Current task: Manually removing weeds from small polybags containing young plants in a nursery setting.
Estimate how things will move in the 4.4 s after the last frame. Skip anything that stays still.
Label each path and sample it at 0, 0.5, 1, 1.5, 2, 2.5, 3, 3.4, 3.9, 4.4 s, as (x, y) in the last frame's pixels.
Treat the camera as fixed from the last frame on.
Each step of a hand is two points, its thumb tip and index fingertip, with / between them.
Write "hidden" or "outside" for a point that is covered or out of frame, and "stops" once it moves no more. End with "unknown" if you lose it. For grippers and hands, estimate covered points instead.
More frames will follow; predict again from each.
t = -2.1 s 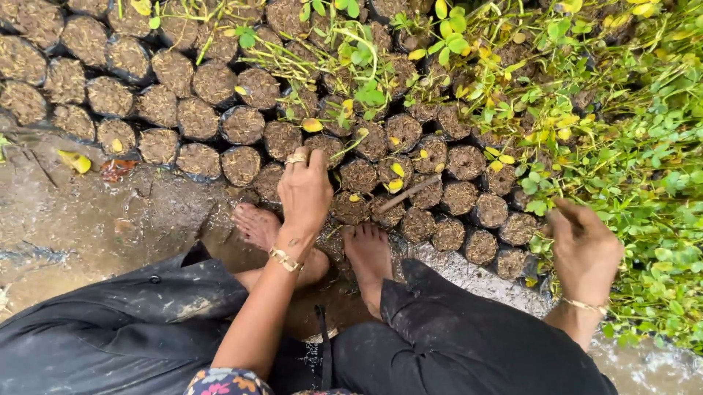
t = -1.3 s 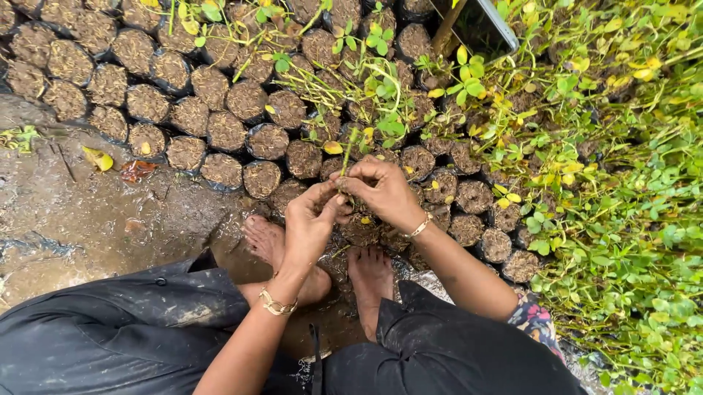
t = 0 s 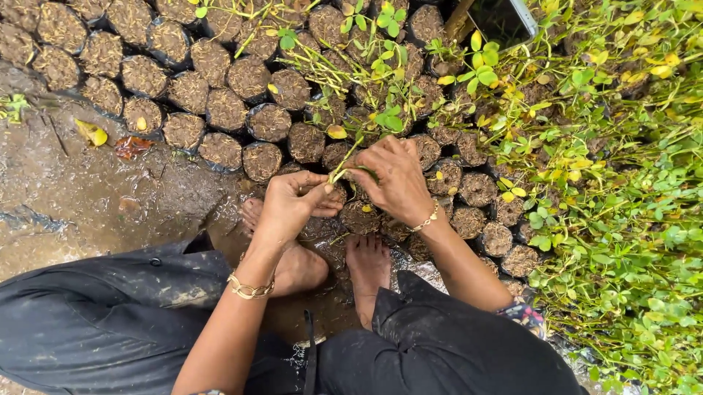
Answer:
short wooden stick: (408, 217) (408, 217) (408, 217) (408, 217) (426, 215) (444, 213) (465, 210) (461, 207) (462, 208) (426, 208)
bunch of leafy green cuttings: (350, 156) (308, 124) (337, 127) (383, 151) (404, 145) (460, 207) (578, 208) (558, 193) (550, 197) (539, 195)
left hand: (329, 187)/(331, 182) (301, 164)/(303, 158) (326, 162)/(331, 154) (357, 192)/(360, 187) (382, 183)/(382, 173) (427, 240)/(434, 232) (466, 238)/(461, 210) (447, 238)/(446, 210) (453, 245)/(451, 218) (403, 196)/(408, 182)
right hand: (347, 171)/(354, 171) (406, 117)/(406, 119) (408, 161)/(399, 160) (402, 164)/(394, 180) (395, 217)/(382, 188) (446, 236)/(444, 224) (555, 221)/(551, 224) (542, 212)/(538, 214) (532, 213)/(534, 213) (524, 218)/(535, 217)

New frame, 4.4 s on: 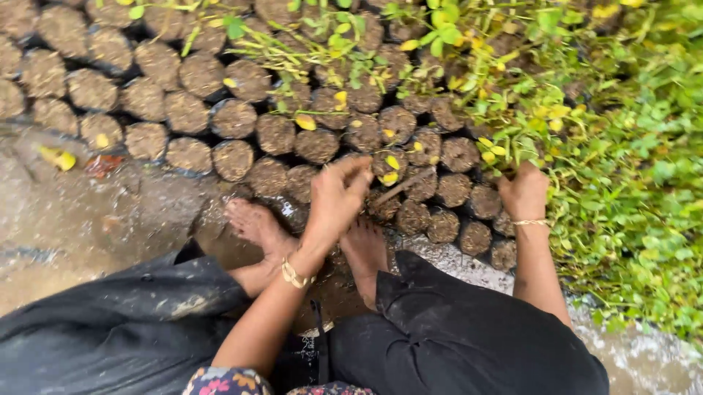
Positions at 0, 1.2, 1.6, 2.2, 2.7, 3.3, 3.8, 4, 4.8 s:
bunch of thin green stem cuttings: hidden (299, 108) (300, 115) (296, 124) (261, 116) (287, 119) (309, 125) (311, 124) (311, 109)
left hand: (366, 178)/(369, 162) (310, 146)/(349, 115) (280, 143)/(293, 118) (301, 152)/(315, 142) (262, 157)/(264, 140) (294, 157)/(297, 154) (310, 158)/(314, 156) (312, 160)/(318, 155) (319, 138)/(323, 136)
right hand: (504, 177)/(515, 174) (428, 158)/(431, 138) (370, 134)/(372, 133) (362, 140)/(363, 139) (351, 132)/(352, 132) (368, 133)/(366, 139) (364, 152)/(366, 152) (375, 115)/(377, 121) (383, 146)/(380, 133)

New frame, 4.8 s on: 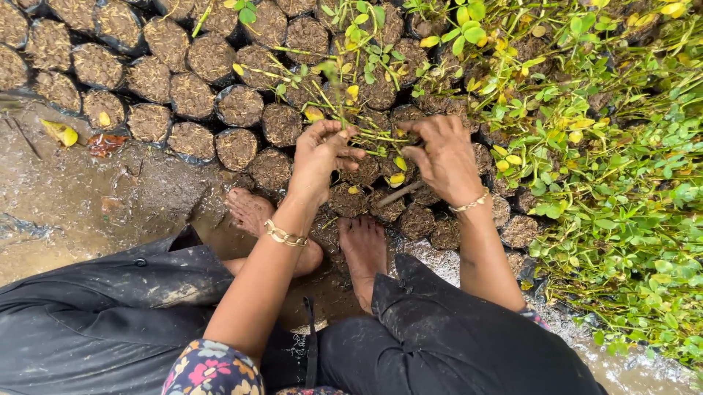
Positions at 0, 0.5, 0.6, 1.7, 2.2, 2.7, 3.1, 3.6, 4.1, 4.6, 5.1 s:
short wooden stick: (402, 192) (402, 192) (402, 192) (402, 192) (402, 192) (402, 192) (402, 192) (402, 192) (402, 192) (402, 192) (427, 194)
bunch of thin green stem cuttings: (336, 101) (320, 100) (330, 100) (280, 100) (330, 103) (310, 112) (334, 107) (380, 142) (446, 187) (527, 187) (489, 205)
left hand: (342, 131)/(345, 129) (324, 131)/(329, 128) (330, 133)/(333, 129) (277, 141)/(270, 127) (309, 142)/(306, 136) (278, 153)/(276, 142) (310, 145)/(308, 134) (349, 165)/(356, 159) (416, 207)/(419, 195) (477, 192)/(497, 174) (441, 212)/(456, 206)
right hand: (406, 144)/(404, 130) (413, 147)/(409, 148) (411, 147)/(410, 149) (358, 57)/(364, 59) (327, 143)/(341, 143) (361, 125)/(359, 99) (344, 189)/(328, 173) (383, 149)/(382, 149) (437, 189)/(437, 185) (515, 189)/(513, 186) (552, 213)/(570, 206)

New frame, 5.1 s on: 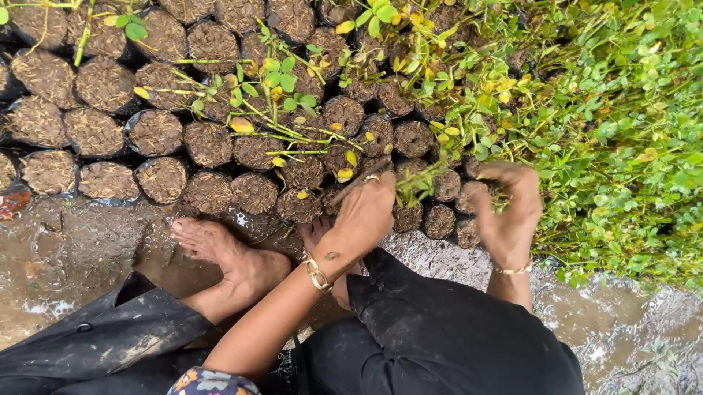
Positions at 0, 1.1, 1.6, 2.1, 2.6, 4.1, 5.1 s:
short wooden stick: (358, 183) (358, 177) (353, 178) (340, 177) (320, 196) stops
bunch of thin green stem cuttings: (418, 181) (444, 143) (436, 138) (423, 118) (415, 111) hidden hidden
bunch of cuttings with green and yellow leaves: hidden hidden hidden hidden (265, 152) (166, 121) (131, 132)
left hand: (374, 199)/(387, 189) (364, 204)/(357, 166) (363, 209)/(356, 169) (349, 210)/(347, 174) (247, 170)/(249, 157) (191, 169)/(189, 163) (154, 164)/(148, 163)
right hand: (471, 178)/(485, 168) (422, 157)/(428, 157) (425, 152)/(428, 162) (419, 138)/(413, 146) (419, 135)/(413, 132) (256, 102)/(266, 102) (247, 117)/(255, 118)

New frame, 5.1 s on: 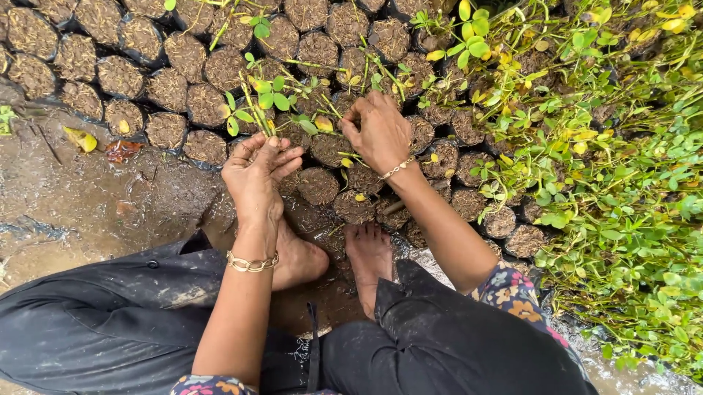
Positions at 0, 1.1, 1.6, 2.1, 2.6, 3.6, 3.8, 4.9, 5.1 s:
bunch of cuttings with green and yellow leaves: (260, 110) (363, 118) (449, 176) (502, 166) (461, 160) (467, 153) stops
bunch of small-leaved green cuttings: hidden hidden hidden hidden hidden (378, 155) (372, 159) (317, 152) (282, 119)
left hand: (270, 140)/(264, 138) (347, 158)/(342, 147) (410, 199)/(416, 192) (428, 197)/(425, 160) (385, 179)/(388, 162) (351, 156)/(368, 144) (356, 157)/(362, 146) (296, 166)/(301, 152) (278, 157)/(277, 137)
right hand: (347, 119)/(353, 121) (399, 125)/(415, 117) (421, 190)/(416, 183) (481, 166)/(484, 164) (458, 161)/(459, 161) (469, 138)/(478, 124) (402, 81)/(403, 70) (376, 125)/(375, 112) (380, 116)/(379, 118)

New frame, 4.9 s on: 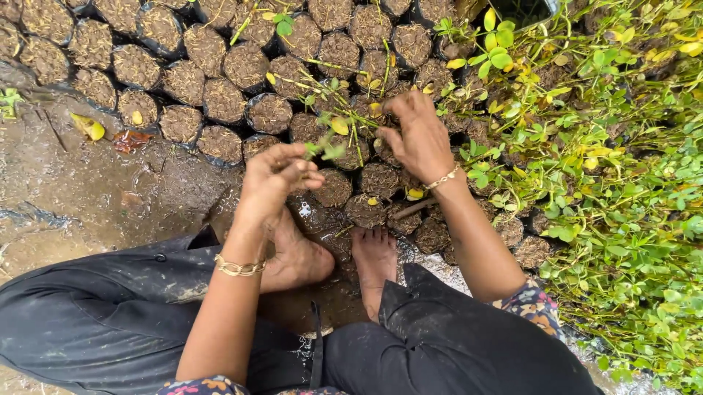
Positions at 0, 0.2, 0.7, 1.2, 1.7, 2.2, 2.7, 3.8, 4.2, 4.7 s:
bunch of small-leaved green cuttings: (322, 149) (288, 115) (321, 141) (240, 137) (306, 122) (381, 147) (435, 152) (472, 139) (446, 126) (460, 122)
left hand: (300, 162)/(306, 149) (282, 153)/(282, 132) (311, 170)/(311, 162) (253, 168)/(250, 164) (305, 148)/(306, 139) (366, 174)/(363, 165) (401, 186)/(406, 170) (408, 198)/(413, 176) (408, 195)/(411, 172) (389, 184)/(392, 164)
right hand: (382, 125)/(382, 112) (386, 116)/(385, 118) (348, 143)/(349, 151) outside (373, 133)/(381, 140) (419, 137)/(420, 140) (412, 197)/(399, 189) (457, 147)/(466, 148) (438, 143)/(439, 135) (429, 153)/(448, 153)

